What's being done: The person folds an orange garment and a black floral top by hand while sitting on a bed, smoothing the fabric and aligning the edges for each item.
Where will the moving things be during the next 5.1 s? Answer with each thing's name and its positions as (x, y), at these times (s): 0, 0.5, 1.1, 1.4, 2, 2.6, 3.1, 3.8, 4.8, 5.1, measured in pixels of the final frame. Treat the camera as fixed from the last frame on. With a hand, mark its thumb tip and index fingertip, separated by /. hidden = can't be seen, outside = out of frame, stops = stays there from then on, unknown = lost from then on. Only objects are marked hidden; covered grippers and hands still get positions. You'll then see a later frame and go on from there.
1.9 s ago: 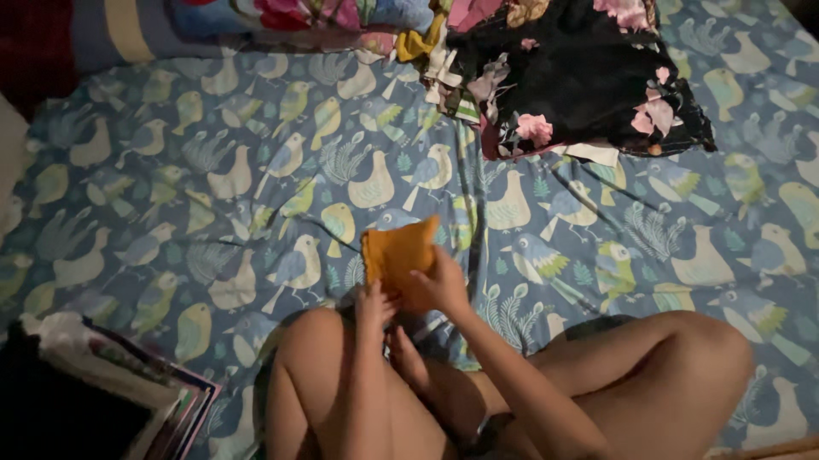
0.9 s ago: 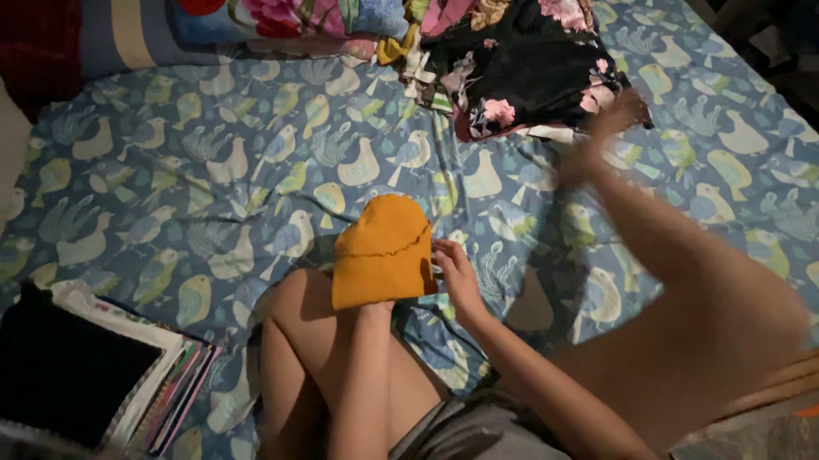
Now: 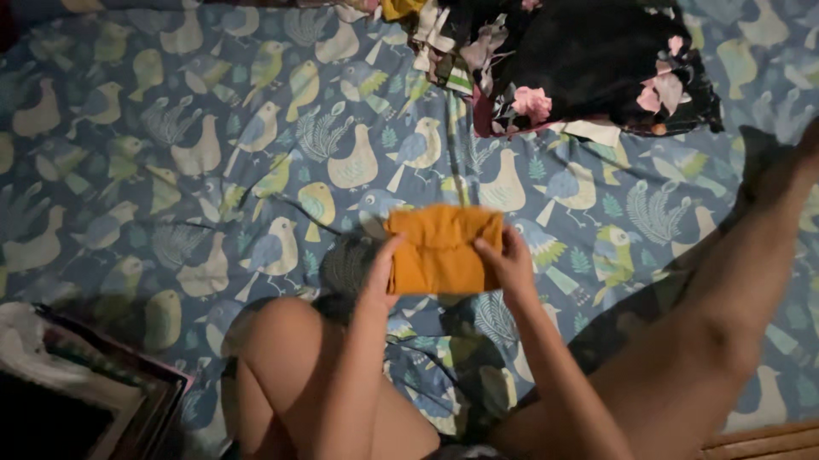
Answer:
orange garment: (443, 250) (437, 236) (437, 218) (437, 218) (437, 218) (437, 218) (437, 218) (437, 218) (437, 218) (435, 234)
left hand: (392, 234)/(418, 231) (390, 250)/(387, 252) (415, 243)/(400, 219) (430, 239)/(414, 209) (431, 239)/(415, 209) (431, 240)/(417, 209) (433, 235)/(407, 209) (430, 240)/(408, 213) (432, 241)/(407, 213) (395, 255)/(372, 236)
right hand: (477, 243)/(483, 231) (479, 242)/(489, 229) (458, 244)/(463, 216) (435, 244)/(442, 211) (436, 245)/(444, 215) (436, 240)/(444, 208) (450, 228)/(459, 197) (429, 244)/(432, 212) (460, 214)/(469, 186) (469, 248)/(485, 221)

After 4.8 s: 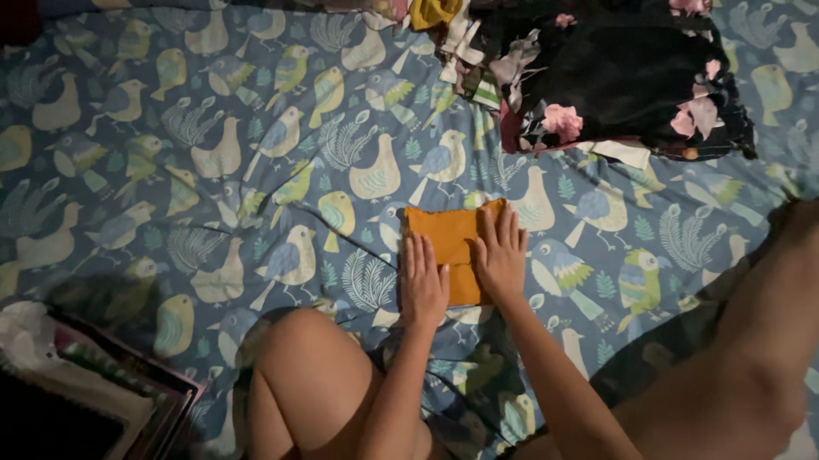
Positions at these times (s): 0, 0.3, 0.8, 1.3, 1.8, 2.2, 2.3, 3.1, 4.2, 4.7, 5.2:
orange garment: (456, 253) (451, 258) (457, 256) (437, 274) (378, 304) (305, 372) (275, 384) (72, 435) (65, 424) stops
left hand: (448, 265)/(424, 235) (407, 276)/(385, 256) (425, 280)/(418, 277) (405, 294)/(412, 285) (329, 329)/(336, 311) (240, 415)/(252, 386) (202, 435)/(215, 404) outside outside outside (47, 441)/outside
right hand: (478, 238)/(489, 209) (486, 274)/(504, 247) (488, 282)/(492, 273) (490, 291)/(499, 289) (443, 301)/(412, 307) (332, 353)/(330, 325) (298, 369)/(298, 337) (68, 431)/(69, 391) outside outside (246, 355)/(233, 306)

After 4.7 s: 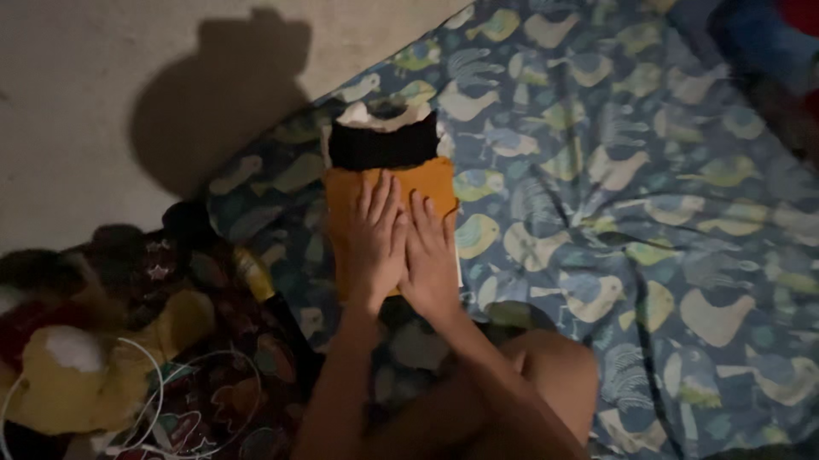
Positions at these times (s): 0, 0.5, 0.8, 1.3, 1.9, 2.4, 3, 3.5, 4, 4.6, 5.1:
left hand: (403, 214)/(396, 180) (460, 228)/(441, 188) (639, 302)/(645, 256) (787, 441)/(806, 413) outside outside outside (799, 441)/(807, 440) outside (707, 420)/(741, 425) (736, 417)/(740, 413)
right hand: (398, 249)/(404, 208) (585, 317)/(611, 280) (745, 411)/(774, 398) outside outside outside outside outside outside outside outside

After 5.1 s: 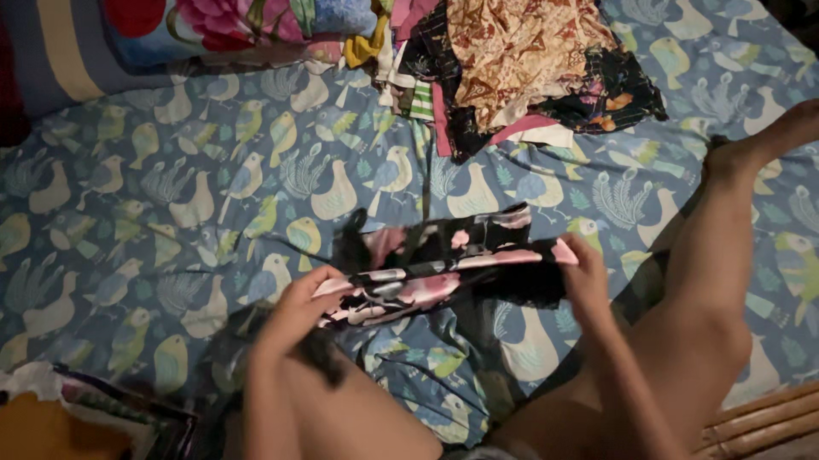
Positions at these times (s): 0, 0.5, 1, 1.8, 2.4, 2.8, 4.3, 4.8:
black floral top: (442, 268) (427, 250) (411, 227) stops
pile of mixed unfolded clothes: (518, 61) (518, 61) (518, 61) (518, 61) (518, 61) (518, 61) (469, 52) (445, 60)
left hand: (341, 294)/(344, 286) (259, 214)/(271, 201) (337, 240)/(327, 232) (336, 262)/(313, 245) (332, 212)/(312, 197) (371, 174)/(358, 168) (385, 78)/(374, 72) (347, 113)/(324, 110)
right hand: (557, 248)/(552, 248) (588, 196)/(579, 186) (527, 227)/(542, 208) (505, 245)/(526, 226) (484, 166)/(497, 153) (522, 159)/(518, 165) (462, 145)/(452, 143) (429, 155)/(418, 156)

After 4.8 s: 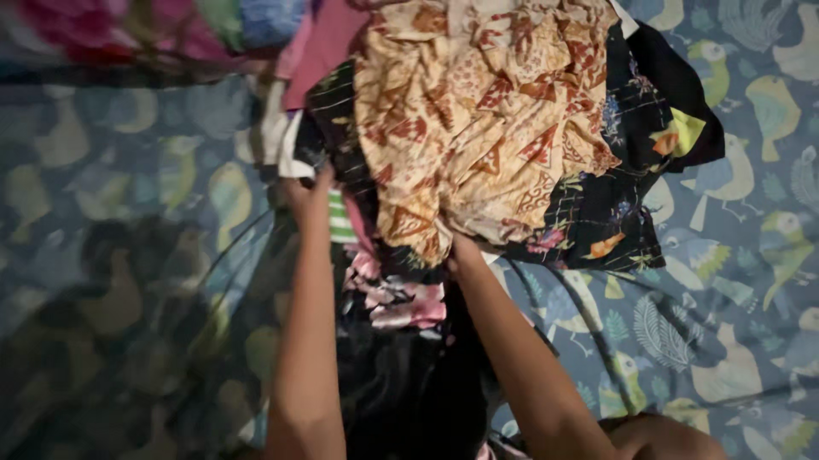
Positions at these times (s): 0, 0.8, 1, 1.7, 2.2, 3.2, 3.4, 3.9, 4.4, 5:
black floral top: (403, 364) (425, 379) (437, 379) (391, 456) outside outside (454, 422) (437, 388) (427, 362) (427, 359)
pile of mixed unfolded clothes: (480, 128) (502, 260) stops
left hand: (332, 167)/(300, 157) (311, 411)/(287, 410) (343, 428)/(319, 411) outside/(264, 446) outside outside outside outside outside outside
right hand: (441, 211)/(425, 208) (516, 419)/(521, 413) (478, 442)/(501, 433) outside outside outside outside (599, 451)/(619, 445) outside/(580, 450) outside/(621, 452)

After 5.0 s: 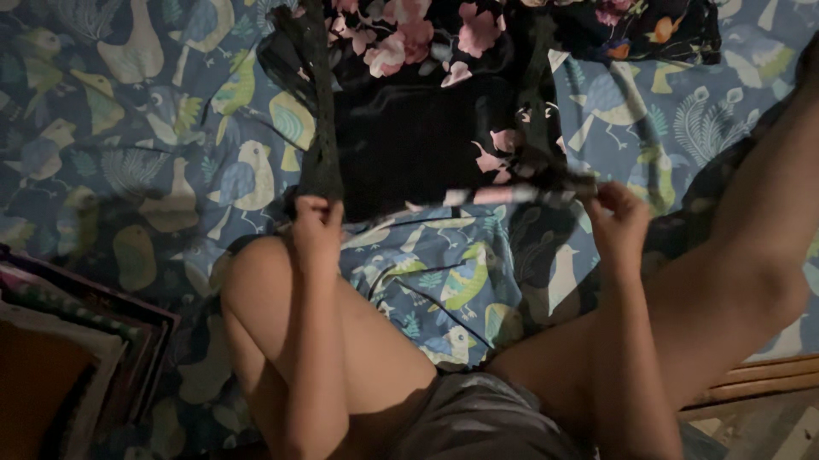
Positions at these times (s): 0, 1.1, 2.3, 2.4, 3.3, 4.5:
black floral top: (431, 112) (438, 123) (462, 132) (475, 132) (476, 27) (459, 175)
left hand: (336, 203)/(322, 205) (362, 222)/(339, 218) (315, 186)/(312, 176) (299, 185)/(297, 174) outside (350, 269)/(354, 254)
right hand: (586, 197)/(588, 191) (572, 202)/(583, 185) (661, 184)/(645, 155) (684, 187)/(672, 159) outside (586, 277)/(578, 265)

